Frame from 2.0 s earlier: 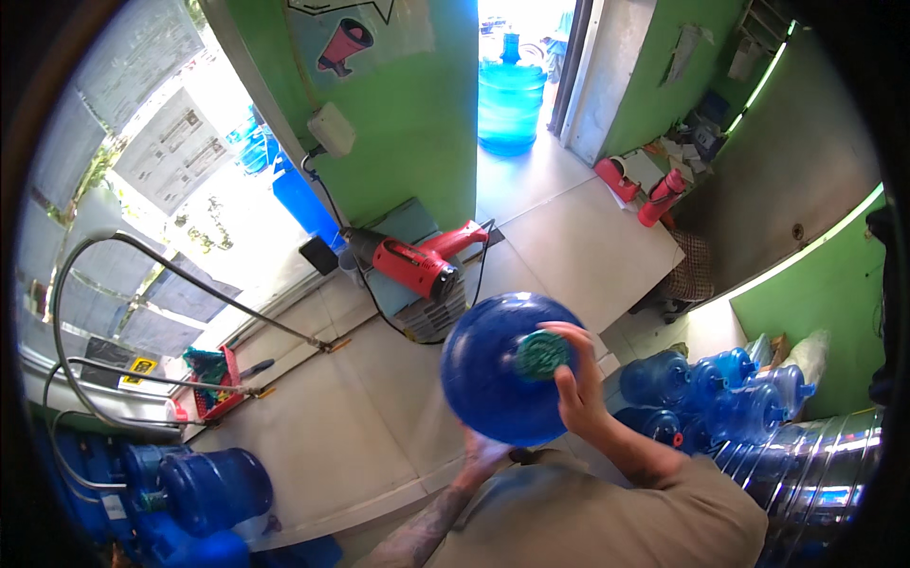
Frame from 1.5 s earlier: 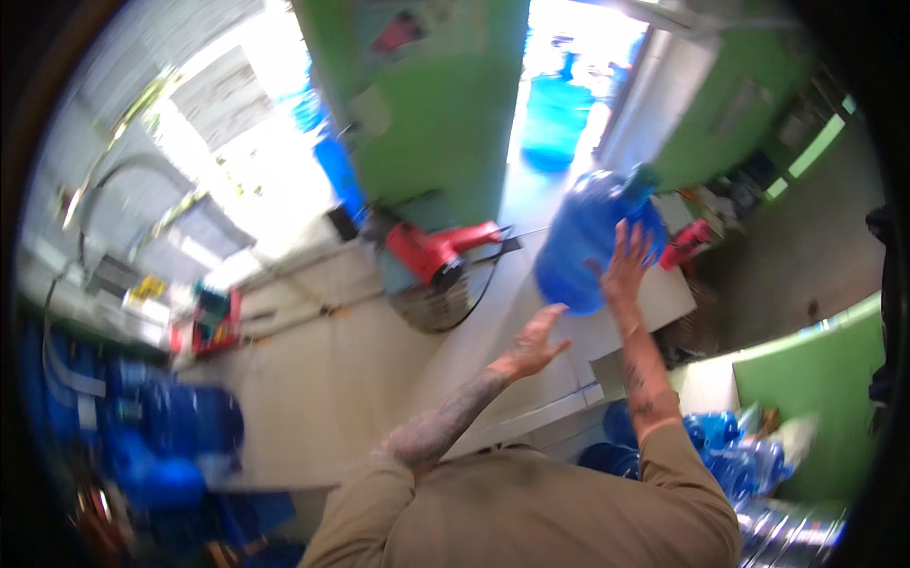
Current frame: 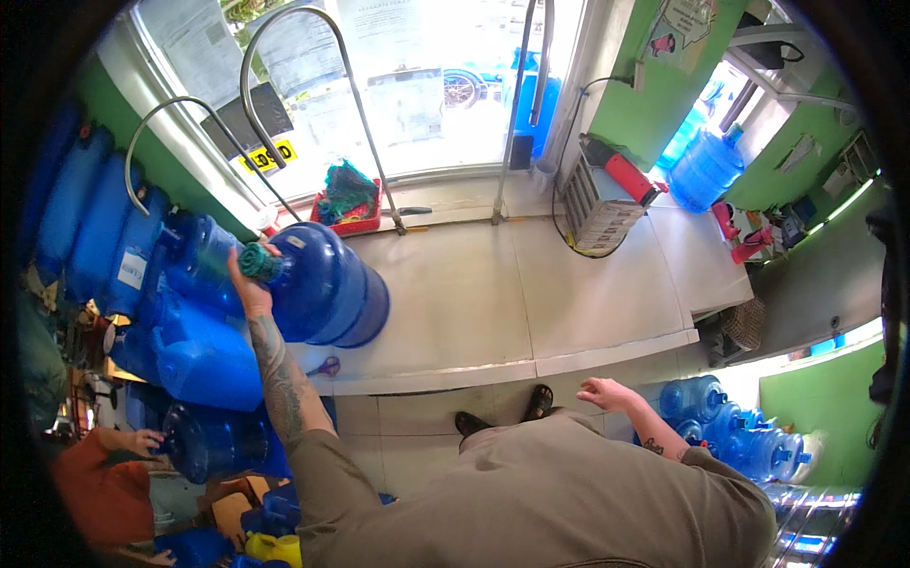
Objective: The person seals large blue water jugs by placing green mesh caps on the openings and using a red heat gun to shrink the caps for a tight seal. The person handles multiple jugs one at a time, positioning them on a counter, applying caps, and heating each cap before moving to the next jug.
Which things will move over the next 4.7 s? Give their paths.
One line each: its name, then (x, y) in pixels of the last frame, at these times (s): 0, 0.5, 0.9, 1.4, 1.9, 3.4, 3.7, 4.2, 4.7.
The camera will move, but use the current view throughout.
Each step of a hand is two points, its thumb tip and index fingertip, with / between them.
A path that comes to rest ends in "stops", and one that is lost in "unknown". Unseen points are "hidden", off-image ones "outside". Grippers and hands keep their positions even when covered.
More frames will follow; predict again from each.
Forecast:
round blue water jug with green cap: (324, 288) (439, 297) (434, 288) (545, 273) (667, 274) (710, 171) stops
round translucent blue water jug: (216, 443) (216, 443) (216, 443) (216, 443) (216, 443) (216, 443) (216, 443) (250, 294) (431, 249)
rectangular blue jerrycan with handwriting: (206, 356) (206, 356) (206, 356) (206, 356) (206, 356) (206, 356) (206, 356) (201, 354) (254, 321)
small blue jug cap: hidden hidden (207, 254) (207, 254) (207, 254) (207, 254) (207, 254) (207, 255) (446, 188)
left hand: (234, 247)/(268, 246) (386, 235)/(381, 220) (454, 367)/(391, 334) (503, 352)/(498, 328) (644, 307)/(625, 250) (279, 354)/(258, 355) (180, 329)/(156, 331) (176, 359)/(160, 351) (214, 308)/(222, 286)
right hand: (578, 396)/(585, 387) (447, 241)/(433, 230) (422, 211)/(412, 254) (581, 219)/(544, 248) (656, 309)/(694, 277) (660, 322)/(668, 319) (559, 314)/(562, 300) (221, 286)/(226, 242) (435, 219)/(459, 194)

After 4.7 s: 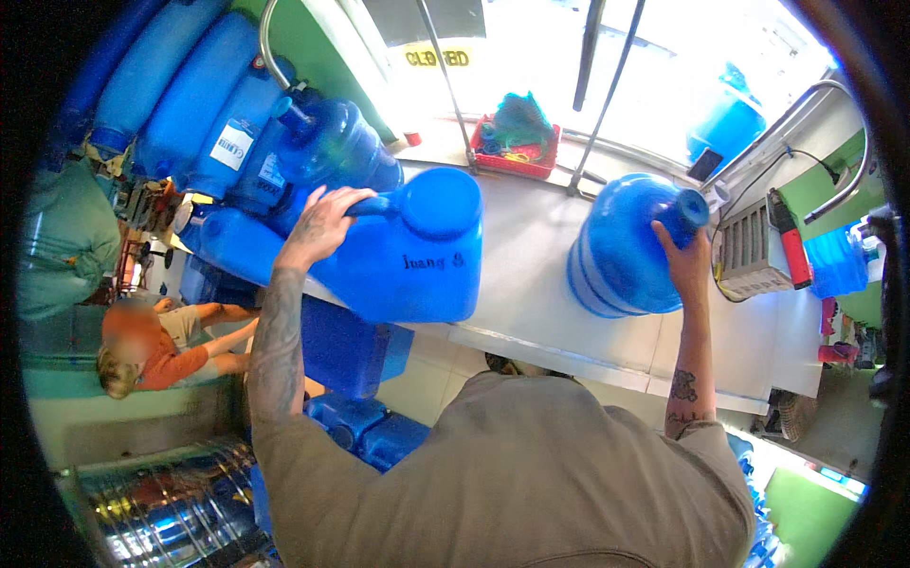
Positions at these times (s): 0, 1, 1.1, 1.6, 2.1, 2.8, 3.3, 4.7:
round translucent blue water jug: (633, 247) (672, 245) (672, 245) (672, 245) (672, 245) (665, 241) (677, 249) (671, 304)
rectangular blue jerrycan with handwriting: (398, 248) (444, 212) stops
round translucent blue water jug: (338, 149) (346, 159) (346, 160) (320, 219) (330, 226) stops
purple-handled scissors: (444, 309) (444, 309) (444, 309) (471, 315) (580, 323) (742, 199) (773, 236) hidden
small blue jug cap: (691, 209) (742, 203) (742, 203) (742, 203) (742, 203) (737, 198) (767, 227) hidden
left hand: (350, 221)/(368, 198) (312, 118)/(289, 118) (318, 126)/(296, 124) (270, 199)/(258, 197) (259, 200)/(229, 202) (735, 168)/(720, 172) (735, 225)/(731, 198) (595, 231)/(610, 241)
right hand: (655, 225)/(681, 207) (428, 342)/(419, 307) (425, 346)/(419, 323) (480, 334)/(469, 317) (583, 340)/(584, 328) (735, 204)/(736, 194) (757, 235)/(760, 227) (776, 315)/(760, 320)

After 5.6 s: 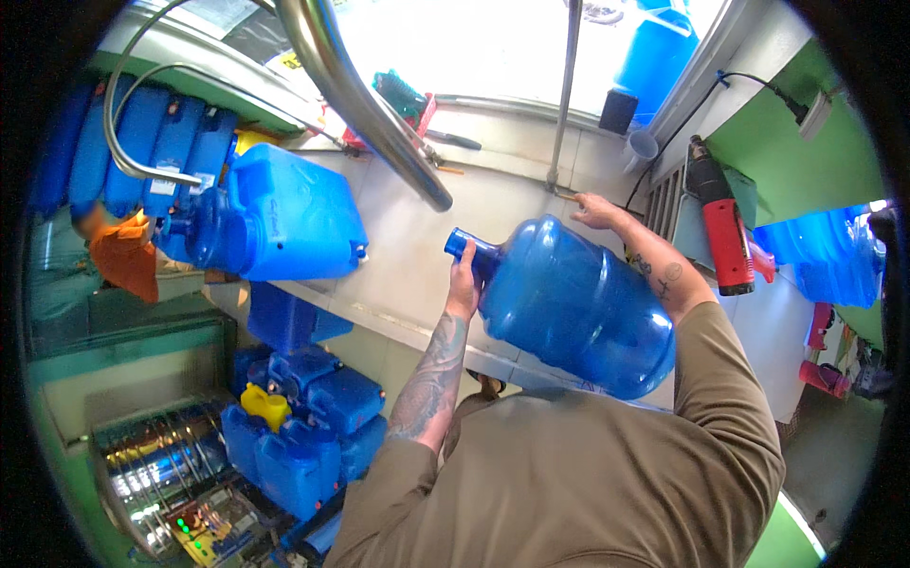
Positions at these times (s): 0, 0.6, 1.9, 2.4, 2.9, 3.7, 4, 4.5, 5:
round translucent blue water jug: (573, 305) (575, 297) (593, 304) (584, 296) (450, 227) (503, 251) stops
left hand: (467, 240)/(486, 243) (479, 244)/(484, 245) (493, 254)/(508, 251) (474, 239)/(493, 240) (368, 195)/(359, 178) (508, 261)/(475, 225) (507, 262)/(473, 231) (510, 259)/(473, 225) (516, 259)/(481, 223)
right hand: (571, 219)/(577, 199) (568, 213)/(573, 190) (572, 217)/(577, 194) (574, 219)/(578, 195) (570, 211)/(575, 197) (557, 198)/(565, 192) (551, 193)/(551, 185) (545, 195)/(551, 187) (563, 196)/(569, 186)

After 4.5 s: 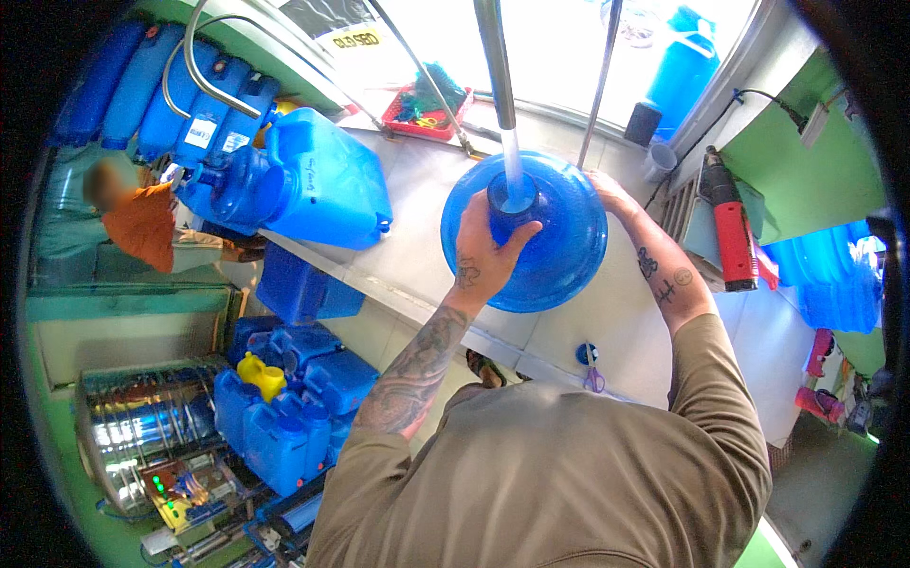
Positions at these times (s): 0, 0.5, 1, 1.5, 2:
round translucent blue water jug: (525, 231) (525, 233) (497, 305) (451, 419) (513, 437)
left hand: (540, 226)/(510, 193) (545, 228)/(516, 194) (525, 315)/(523, 254) (471, 441)/(502, 343) (554, 475)/(569, 430)
right hand: (568, 193)/(575, 187) (584, 197)/(591, 190) (625, 359)/(634, 350) (554, 447)/(563, 442) (581, 422)/(585, 414)

